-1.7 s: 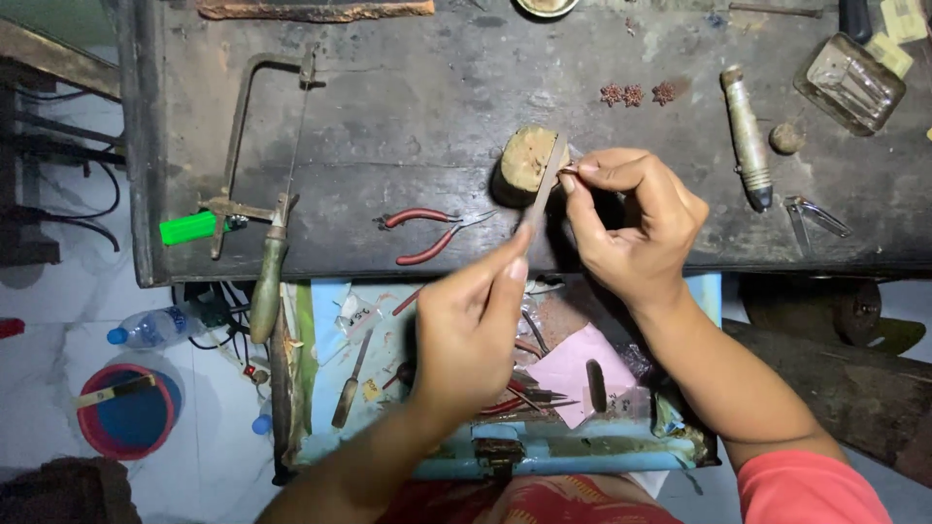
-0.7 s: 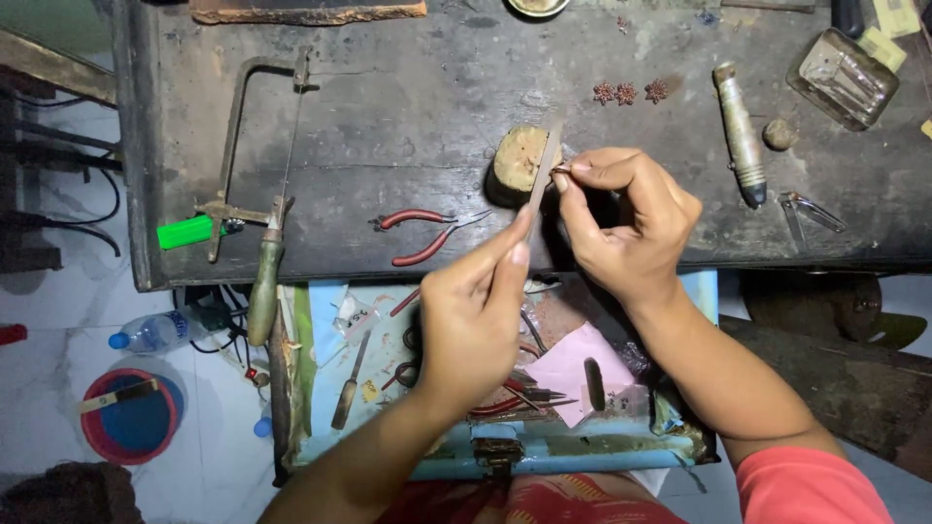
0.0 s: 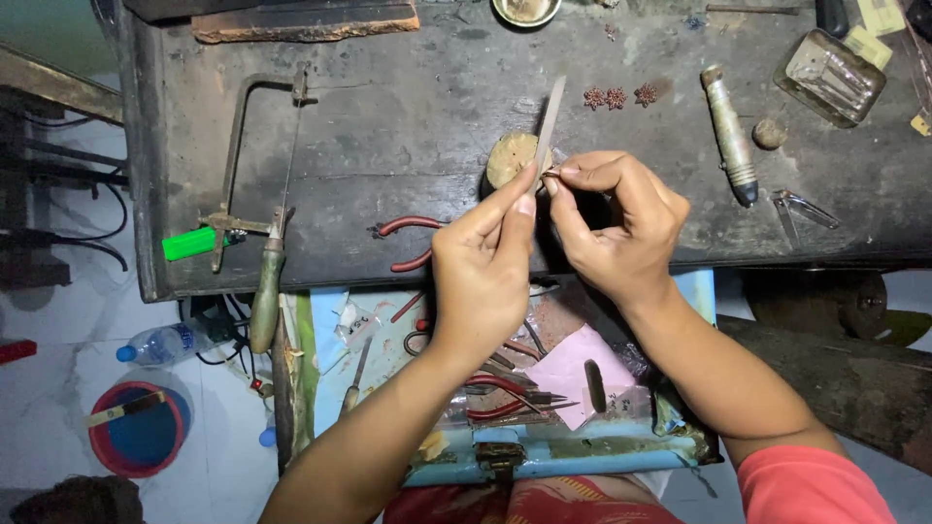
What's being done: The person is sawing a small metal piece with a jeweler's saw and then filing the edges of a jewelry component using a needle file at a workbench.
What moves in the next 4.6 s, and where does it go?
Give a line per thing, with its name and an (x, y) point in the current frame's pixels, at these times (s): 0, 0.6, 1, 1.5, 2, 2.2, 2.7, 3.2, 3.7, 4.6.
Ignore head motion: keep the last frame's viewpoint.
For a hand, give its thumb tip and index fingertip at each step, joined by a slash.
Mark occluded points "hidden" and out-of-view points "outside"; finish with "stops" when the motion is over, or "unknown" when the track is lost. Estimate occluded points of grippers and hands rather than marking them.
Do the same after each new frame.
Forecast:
flat metal hand file: (537, 172) (496, 151) (492, 183) (497, 184) (495, 188) (487, 186) (495, 187) (513, 195) (503, 192) (508, 258)
small copper ring: (552, 172) (555, 188) (548, 281) (546, 278) (541, 280) (544, 278) (542, 286) (545, 291) (542, 284) (546, 178)
left hand: (517, 235)/(524, 191) (513, 218)/(509, 176) (530, 283)/(535, 270) (530, 294)/(540, 287) (532, 297)/(540, 283) (524, 297)/(523, 277) (519, 280)/(533, 272) (533, 283)/(544, 276) (527, 285)/(537, 271) (489, 300)/(507, 258)
right hand: (561, 172)/(570, 183) (553, 193)/(576, 196) (555, 280)/(585, 273) (552, 291)/(558, 263) (548, 293)/(550, 258) (543, 287)/(562, 263) (542, 307)/(564, 284) (534, 318)/(562, 294) (522, 310)/(548, 270) (553, 183)/(561, 184)

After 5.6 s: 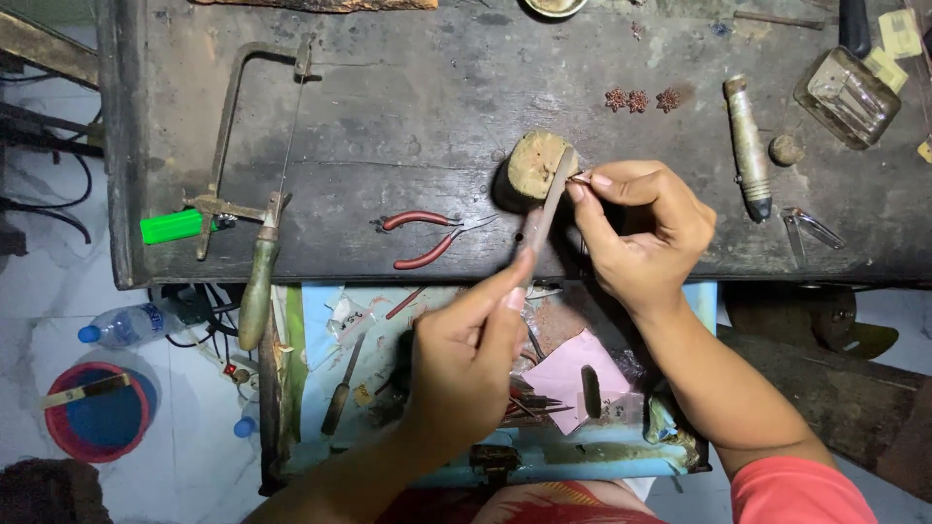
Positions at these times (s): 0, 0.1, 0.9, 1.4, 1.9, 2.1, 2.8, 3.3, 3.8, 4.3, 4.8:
flat metal hand file: (540, 234) (545, 218) (549, 205) (557, 179) (543, 225) (561, 177) (546, 216) (556, 182) (554, 153) (570, 160) (575, 167)
small copper ring: (580, 178) (579, 179) (580, 179) (580, 175) (578, 175) (580, 178) (578, 175) (576, 174) (582, 178) (595, 274) (588, 270)
left hand: (517, 299)/(530, 253) (532, 262)/(540, 216) (538, 244)/(552, 205) (542, 219)/(556, 182) (523, 276)/(539, 231) (546, 216)/(561, 178) (532, 258)/(540, 214) (541, 222)/(555, 184) (534, 216)/(544, 163) (568, 278)/(570, 268) (563, 292)/(574, 271)
right hand: (578, 179)/(605, 201) (578, 178)/(601, 203) (577, 179)/(599, 196) (582, 174)/(601, 192) (578, 175)/(597, 193) (580, 176)/(601, 193) (578, 176)/(600, 194) (579, 176)/(597, 193) (579, 179)/(596, 189) (591, 283)/(620, 264) (581, 289)/(596, 250)

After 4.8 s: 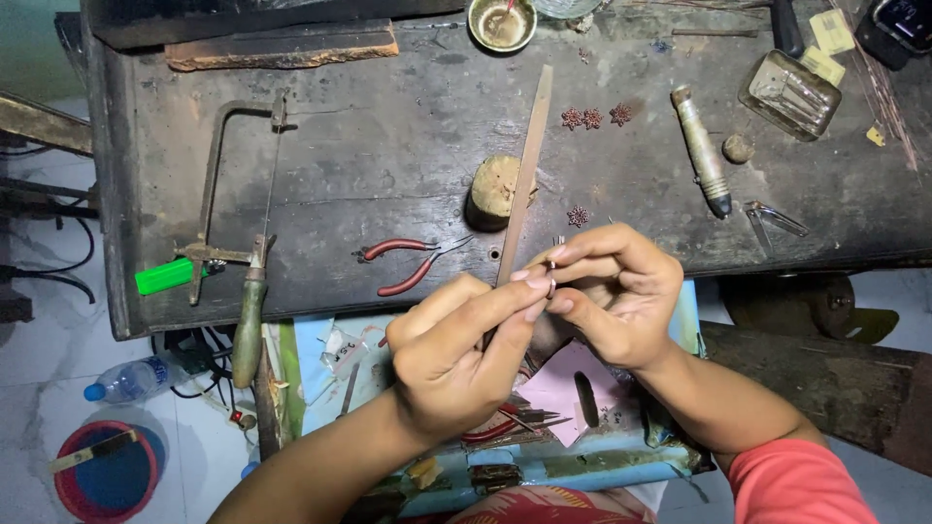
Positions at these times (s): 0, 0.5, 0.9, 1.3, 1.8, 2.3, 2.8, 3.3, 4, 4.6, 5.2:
flat metal hand file: (523, 186) (498, 231) (500, 263) (503, 251) (518, 208) (513, 229) (499, 204) (545, 405) (521, 399) (506, 394) (544, 420)
small copper ring: (550, 279) (552, 203) (536, 200) (536, 195) (535, 195) (535, 193) (550, 199) (573, 205) (535, 241) (543, 268) (569, 274)
left hand: (527, 301)/(533, 281) (479, 303)/(484, 249) (485, 311)/(489, 259) (492, 295)/(497, 250) (507, 233)/(517, 195) (502, 261)/(511, 218) (484, 254)/(482, 201) (530, 417)/(544, 415) (506, 410)/(494, 402) (498, 410)/(498, 384) (552, 348)/(558, 343)
right hand: (549, 298)/(561, 260) (551, 209)/(567, 200) (545, 200)/(557, 203) (542, 198)/(563, 215) (539, 189)/(556, 216) (540, 189)/(554, 214) (550, 200)/(562, 208) (564, 219)/(586, 190) (524, 268)/(542, 217) (572, 278)/(547, 234) (578, 281)/(558, 273)

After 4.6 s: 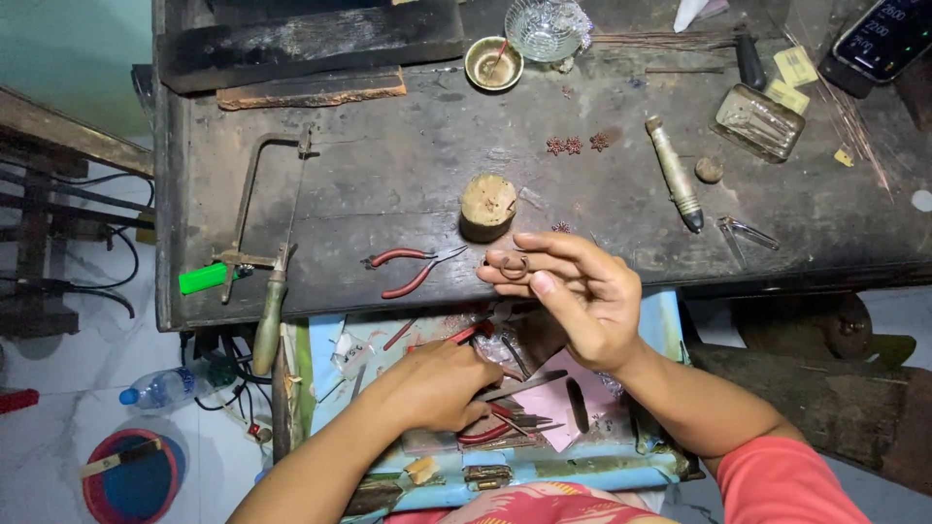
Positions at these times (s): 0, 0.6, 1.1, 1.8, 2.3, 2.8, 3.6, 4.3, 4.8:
flat metal hand file: (495, 394) (505, 391) (505, 391) (497, 397) (429, 267) (478, 237) (478, 261) (479, 260) (489, 237)
small copper ring: (513, 266) (532, 270) (533, 257) (506, 225) (499, 227) (501, 225) (512, 211) (510, 205) (511, 203)
left hand: (487, 409)/(490, 386) (518, 334)/(522, 329) (479, 274)/(473, 267) (455, 406)/(476, 404) (413, 313)/(411, 277) (461, 272)/(477, 245) (462, 300)/(471, 271) (470, 296)/(478, 261) (483, 268)/(489, 235)
right hand: (537, 275)/(516, 238) (540, 276)/(524, 270) (530, 270)/(552, 244) (504, 236)/(511, 229) (511, 231)/(504, 234) (513, 221)/(503, 234) (521, 211)/(520, 213) (517, 202)/(532, 222) (519, 201)/(530, 220)

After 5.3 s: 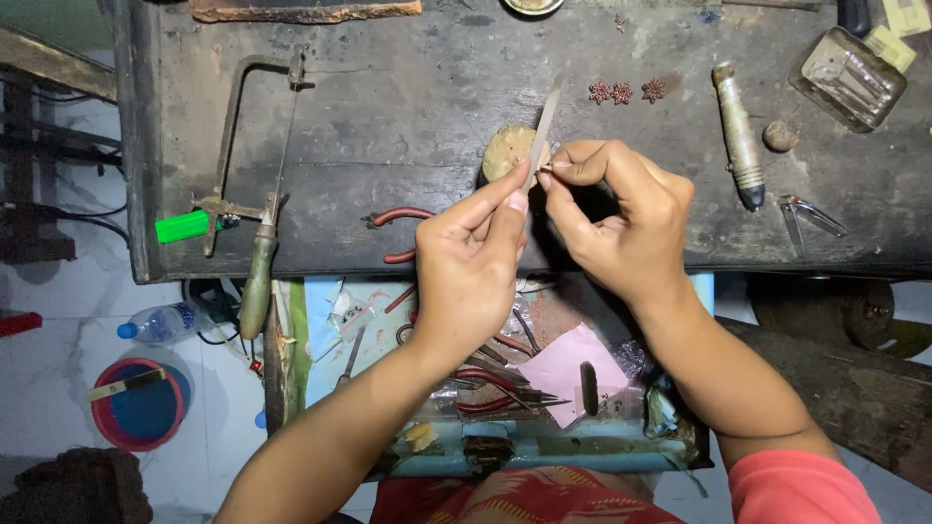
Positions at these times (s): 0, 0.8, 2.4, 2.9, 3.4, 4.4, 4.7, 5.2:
flat metal hand file: (527, 182) (517, 194) (503, 276) (517, 369) stops
small copper ring: (546, 167) (546, 165) (588, 213) (608, 251) (612, 217) (533, 210) (546, 203) (516, 238)
copper filigree flower ornament: hidden hidden hidden (605, 196) (604, 196) (603, 197) (620, 166) (567, 236)
left hand: (521, 199)/(530, 161) (510, 225)/(516, 182) (494, 311)/(495, 284) (543, 522)/(563, 515) unknown
right hand: (555, 163)/(566, 187) (552, 166)/(566, 183) (578, 208)/(612, 221) (608, 250)/(647, 250) (606, 229)/(642, 188) (609, 207)/(600, 176) (611, 179)/(614, 148) (548, 253)/(577, 211)

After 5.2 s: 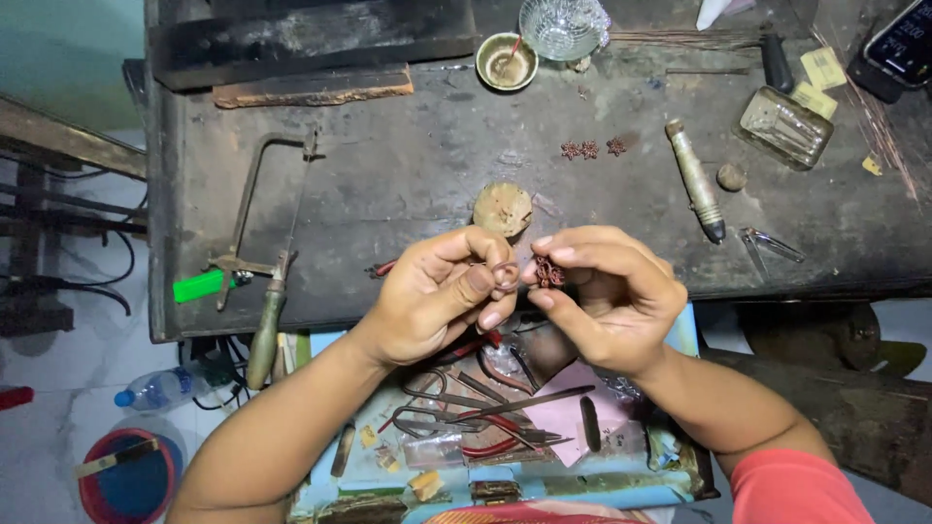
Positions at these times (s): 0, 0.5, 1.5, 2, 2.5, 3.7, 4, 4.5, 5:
copper filigree flower ornament: (549, 272) (551, 286) (558, 272) (547, 279) (544, 283) (566, 277) (572, 272) (579, 275) (545, 274)
left hand: (491, 266)/(503, 279) (504, 276)/(519, 290) (502, 290)/(508, 295) (505, 300)/(517, 308) (501, 297)/(514, 307) stops
right hand: (535, 289)/(556, 251) (536, 306)/(559, 273) (559, 294)/(568, 255) (554, 292)/(566, 264) (552, 300)/(573, 266) (575, 296)/(582, 260) (595, 284)/(591, 256) (605, 278)/(591, 254) (560, 287)/(547, 258)

